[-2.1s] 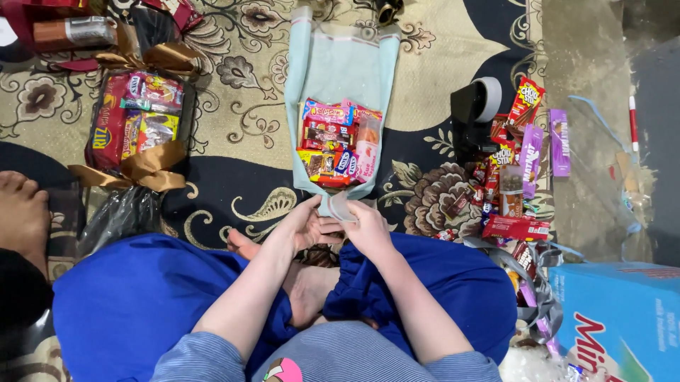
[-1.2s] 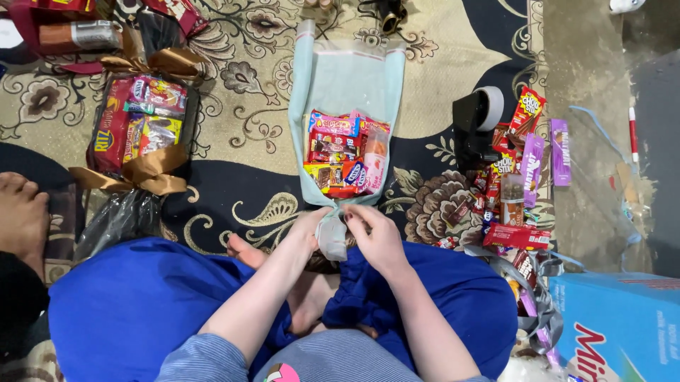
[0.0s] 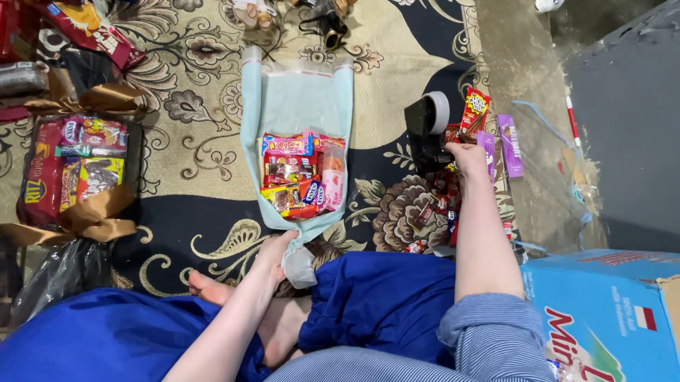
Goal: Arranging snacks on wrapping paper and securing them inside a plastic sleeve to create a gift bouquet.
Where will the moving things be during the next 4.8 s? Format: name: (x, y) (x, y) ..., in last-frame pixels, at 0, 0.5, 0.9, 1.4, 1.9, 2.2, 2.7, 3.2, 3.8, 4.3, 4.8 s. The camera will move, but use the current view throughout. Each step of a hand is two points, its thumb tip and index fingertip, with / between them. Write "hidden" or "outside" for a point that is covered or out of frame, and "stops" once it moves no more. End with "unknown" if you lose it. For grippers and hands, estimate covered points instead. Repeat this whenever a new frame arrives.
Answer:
right hand: (449, 147)/(451, 147) (448, 181)/(448, 185) (438, 183)/(439, 186) (324, 211)/(322, 210) (297, 226)/(297, 222) (298, 226)/(301, 226) (298, 228)/(302, 228) (305, 229)/(305, 228) (313, 232)/(321, 228) (309, 233)/(316, 227) (309, 235)/(315, 228)

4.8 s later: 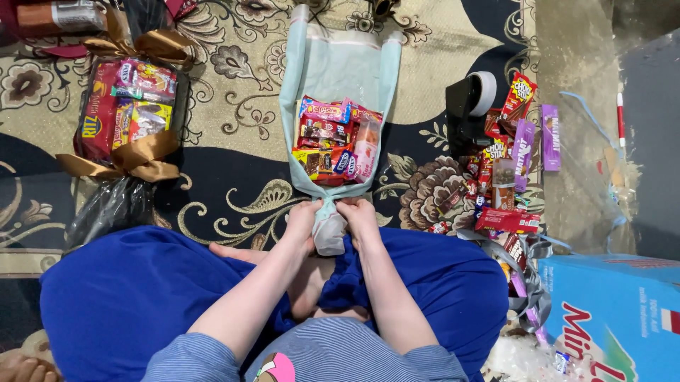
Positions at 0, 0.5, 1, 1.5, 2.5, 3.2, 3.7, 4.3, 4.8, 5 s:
left hand: (320, 199)/(319, 204) (320, 197)/(319, 202) (320, 197)/(320, 202) (321, 197)/(318, 200) (329, 207)/(323, 204) (330, 208)/(324, 205) (329, 178)/(329, 155) (334, 185)/(340, 161) stops
right hand: (336, 206)/(342, 201) (332, 206)/(337, 205) (334, 205)/(337, 203) (337, 201)/(337, 201) (344, 211)/(338, 211) (342, 182)/(347, 172) (347, 166)/(346, 158) (343, 169)/(347, 166) (350, 166)/(348, 166) (369, 130)/(360, 120)

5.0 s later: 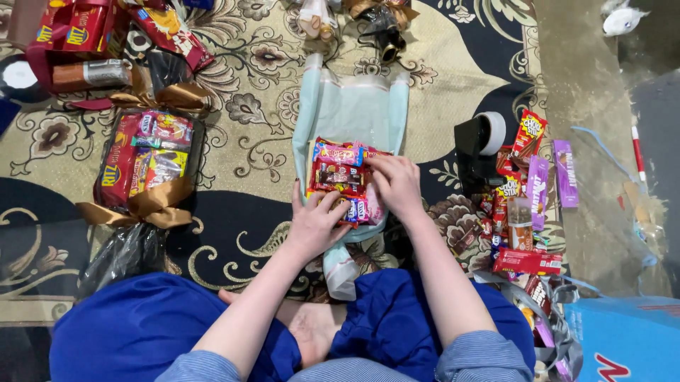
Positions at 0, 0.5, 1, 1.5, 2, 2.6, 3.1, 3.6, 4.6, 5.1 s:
snack bouquet in light blue wrapping: (350, 174) (349, 172) (349, 172) (349, 175) (337, 178) (336, 188) (331, 188) (331, 190) (333, 150) (330, 158)
left hand: (347, 225)/(347, 204) (354, 222)/(350, 200) (358, 221)/(354, 199) (309, 152)/(300, 140) (340, 127)/(341, 123) (372, 166)/(373, 163) (354, 253)/(364, 251) (357, 263)/(354, 241) (315, 202)/(314, 199) (296, 227)/(313, 206)
right hand: (375, 172)/(365, 162) (360, 155)/(358, 143) (359, 151)/(355, 144) (394, 153)/(389, 150) (373, 196)/(375, 194) (360, 232)/(378, 166) (361, 233)/(379, 169) (356, 223)/(373, 180) (359, 217)/(352, 203) (358, 228)/(347, 208)

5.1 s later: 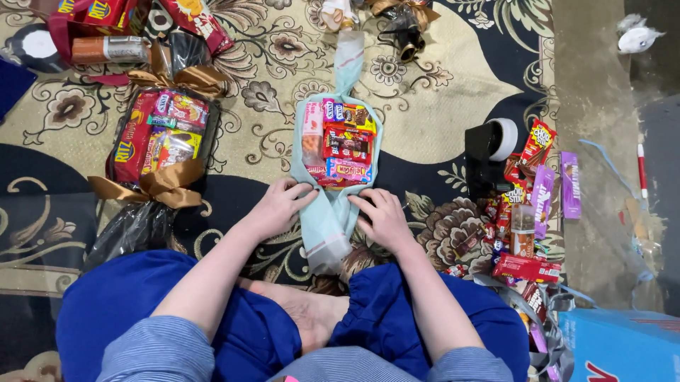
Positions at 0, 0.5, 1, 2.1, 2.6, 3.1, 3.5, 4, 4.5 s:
snack bouquet in light blue wrapping: (338, 145) (340, 147) (345, 151) stops
left hand: (296, 212)/(315, 191) (301, 203)/(319, 189) (316, 204)/(322, 198) (336, 204)/(342, 202) (333, 207)/(330, 206) (329, 213)/(329, 206) (331, 211)/(327, 205) (335, 210)/(329, 204) (324, 213)/(322, 212)
right hand: (358, 218)/(350, 198) (359, 208)/(349, 198) (367, 212)/(367, 212) (359, 219)/(361, 212) (352, 222)/(352, 214) (351, 219)/(349, 215) stops

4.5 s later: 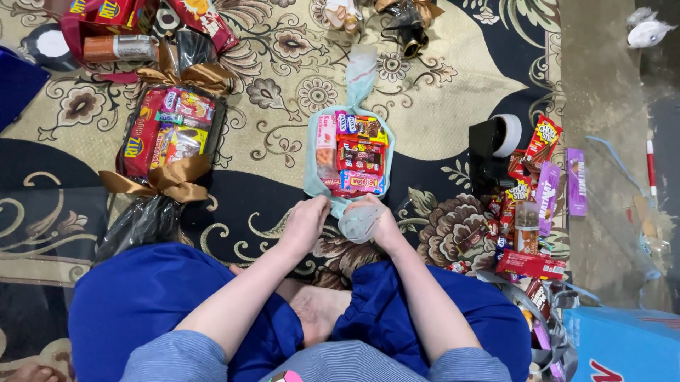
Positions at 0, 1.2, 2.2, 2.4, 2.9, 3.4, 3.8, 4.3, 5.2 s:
left hand: (329, 210)/(327, 210) (334, 211)/(341, 199) (340, 205)/(348, 205) (344, 210)/(349, 211) (353, 220)/(353, 211) (357, 209)/(355, 210) (357, 214)/(358, 209) (359, 219)/(358, 209) (353, 213)/(361, 211)
right hand: (351, 215)/(349, 212) (359, 195)/(357, 197) (365, 210)/(363, 203) (360, 210)/(361, 208) (363, 217)/(361, 210) (377, 219)/(368, 217) (514, 178)/(514, 179) (521, 211)/(522, 212) (499, 192)/(503, 187)

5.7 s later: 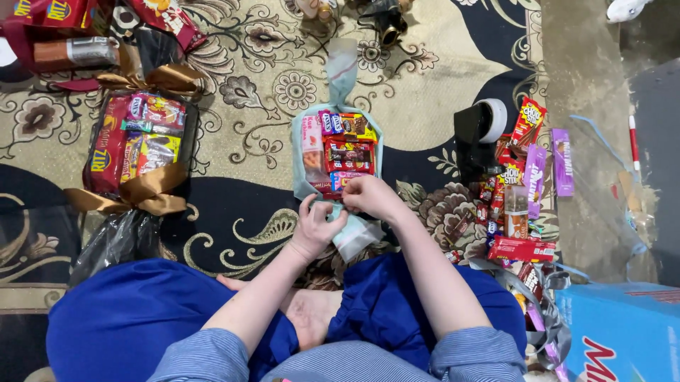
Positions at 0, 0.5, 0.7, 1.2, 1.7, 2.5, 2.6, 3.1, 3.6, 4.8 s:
left hand: (337, 209)/(344, 212) (338, 208)/(344, 212) (339, 207)/(344, 212) (341, 209)/(341, 204) (333, 199)/(331, 204) (334, 199)/(328, 206) (333, 199)/(327, 205) (337, 197)/(328, 207) (334, 199)/(328, 207) (332, 225)/(339, 212)
right hand: (346, 204)/(346, 203) (343, 204)/(348, 207) (344, 204)/(347, 207) (351, 205)/(350, 202) (341, 212)/(341, 213) (337, 221)/(336, 223) (349, 217)/(350, 214) (348, 211)/(348, 211) (332, 220)/(328, 217) (348, 223)/(348, 219)

